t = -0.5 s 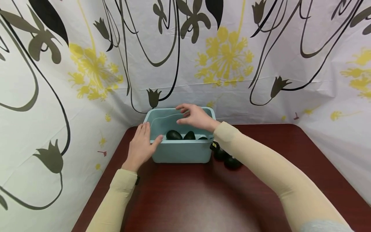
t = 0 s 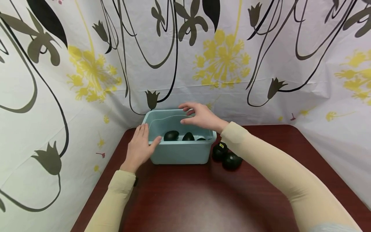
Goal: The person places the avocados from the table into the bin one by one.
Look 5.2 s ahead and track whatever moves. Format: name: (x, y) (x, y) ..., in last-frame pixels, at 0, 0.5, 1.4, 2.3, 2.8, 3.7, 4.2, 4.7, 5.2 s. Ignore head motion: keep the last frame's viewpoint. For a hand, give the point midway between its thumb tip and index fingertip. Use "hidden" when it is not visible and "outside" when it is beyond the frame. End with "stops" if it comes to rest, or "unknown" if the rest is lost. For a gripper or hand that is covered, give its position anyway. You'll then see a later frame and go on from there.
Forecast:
dark green avocado: (232, 161) (232, 161) (232, 161) (232, 161) (235, 160) (234, 161) (233, 161) (236, 159) (240, 156)
right hand: (182, 115) (191, 117) (222, 133) (235, 153) (235, 159) (235, 161) (233, 161) (236, 159) (240, 156)

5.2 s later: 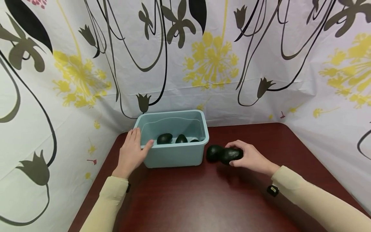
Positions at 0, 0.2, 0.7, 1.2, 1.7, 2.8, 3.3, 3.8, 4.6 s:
dark green avocado: (231, 155) (232, 152) (231, 140) (223, 124) (207, 106) (176, 101) (174, 110) (174, 137) (174, 137)
right hand: (231, 155) (232, 152) (232, 139) (223, 123) (208, 105) (176, 102) (175, 111) (177, 111) (196, 103)

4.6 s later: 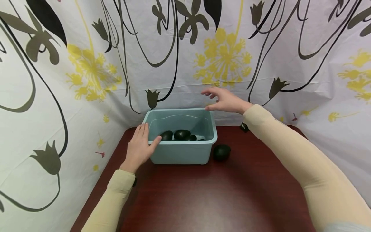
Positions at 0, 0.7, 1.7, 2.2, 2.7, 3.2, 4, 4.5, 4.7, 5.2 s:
dark green avocado: (221, 153) (221, 153) (221, 153) (223, 153) (222, 153) (221, 153) (225, 150) (229, 143) (231, 139) (234, 129)
right hand: (206, 101) (221, 117) (226, 144) (226, 150) (224, 152) (222, 154) (226, 150) (229, 144) (230, 140) (233, 129)

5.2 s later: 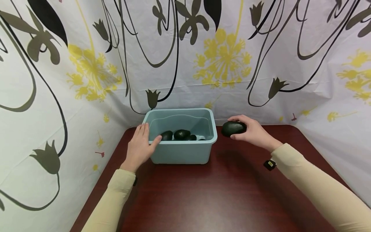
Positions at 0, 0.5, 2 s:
dark green avocado: (234, 128) (231, 121) (205, 111)
right hand: (233, 129) (230, 121) (205, 111)

